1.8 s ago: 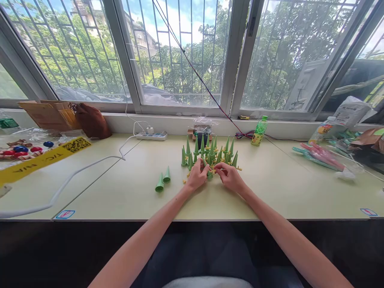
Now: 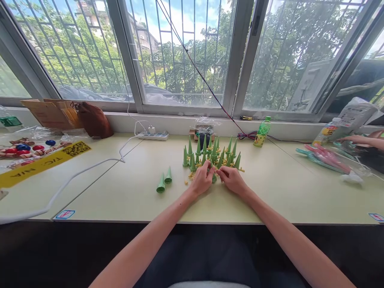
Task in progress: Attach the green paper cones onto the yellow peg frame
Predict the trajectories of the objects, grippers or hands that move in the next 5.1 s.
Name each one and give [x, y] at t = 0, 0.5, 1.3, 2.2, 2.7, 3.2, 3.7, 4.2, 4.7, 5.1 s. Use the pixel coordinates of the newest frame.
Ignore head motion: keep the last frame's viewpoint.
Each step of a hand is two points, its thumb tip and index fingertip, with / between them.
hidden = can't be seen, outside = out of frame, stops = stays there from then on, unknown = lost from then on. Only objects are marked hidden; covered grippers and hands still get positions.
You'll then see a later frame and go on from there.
green paper cone: [214, 176] [214, 170] [218, 177] [217, 175] [219, 170] [218, 171] [214, 169] [216, 172] [219, 168] [221, 171]
left hand: [215, 167]/[211, 172] [208, 160]/[209, 170] [222, 175]/[216, 169] [221, 176]/[220, 169] [219, 175]/[220, 170] [215, 166]/[214, 184] [222, 176]/[215, 183] [220, 178]/[220, 174] [214, 164]/[212, 176] [217, 170]/[216, 185]
right hand: [217, 170]/[222, 179] [220, 168]/[221, 175] [220, 168]/[222, 173] stops

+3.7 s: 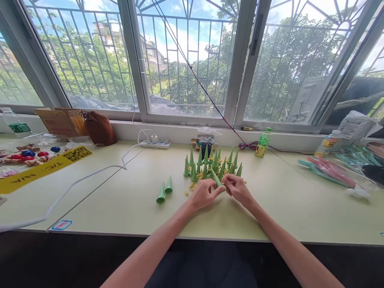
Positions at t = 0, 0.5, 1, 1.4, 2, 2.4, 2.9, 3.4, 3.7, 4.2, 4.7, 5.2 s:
green paper cone: [217, 179] [219, 183] [221, 178] [223, 182] [221, 183] [221, 187] [221, 182] [222, 182] [223, 183] [221, 182] [221, 185] [219, 181]
left hand: [224, 187]/[217, 194] [222, 189]/[222, 185] [216, 175]/[214, 187] [220, 180]/[218, 197] [221, 181]/[218, 193] [222, 187]/[218, 186] [222, 186]/[223, 180] [219, 186]/[225, 178] [218, 185]/[225, 177] [216, 173]/[215, 192] [220, 179]/[217, 197] [224, 187]/[218, 191]

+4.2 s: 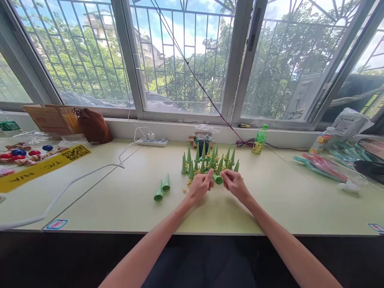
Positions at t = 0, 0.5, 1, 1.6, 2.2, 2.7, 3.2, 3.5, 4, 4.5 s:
left hand: [213, 171]/[212, 189] [217, 177]/[214, 194] [221, 184]/[215, 188] [219, 181]/[219, 178] [218, 176]/[217, 193] [221, 182]/[215, 189] [221, 185]/[215, 182] [220, 184]/[217, 179] [218, 184]/[220, 179] [215, 184]/[220, 179]

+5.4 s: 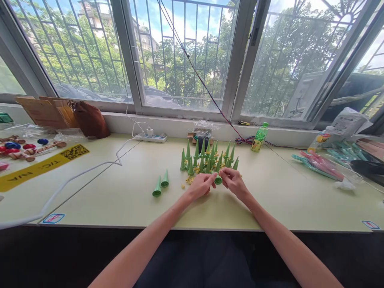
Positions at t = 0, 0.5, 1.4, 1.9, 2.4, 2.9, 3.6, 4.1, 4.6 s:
left hand: [217, 174]/[215, 189] [219, 181]/[215, 184] [217, 175]/[215, 172] [217, 172]/[217, 187] [219, 177]/[216, 186] [220, 180]/[216, 179] [218, 180]/[219, 175] [213, 181]/[219, 177] [216, 170]/[216, 186]

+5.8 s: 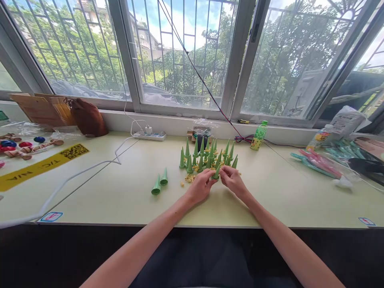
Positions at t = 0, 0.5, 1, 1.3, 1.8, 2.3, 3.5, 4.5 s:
left hand: [217, 180]/[220, 175] [216, 178]/[222, 175] [219, 179]/[214, 185] [219, 177]/[210, 184] [218, 180]/[215, 184] [220, 180]/[215, 183] [220, 179]/[213, 187] [217, 175]/[212, 181]
right hand: [219, 170]/[223, 177] [218, 170]/[222, 177] [217, 173]/[220, 180] [217, 173]/[221, 181] [217, 172]/[223, 180] [217, 173]/[223, 181] [217, 173]/[223, 181] [213, 178]/[220, 181]

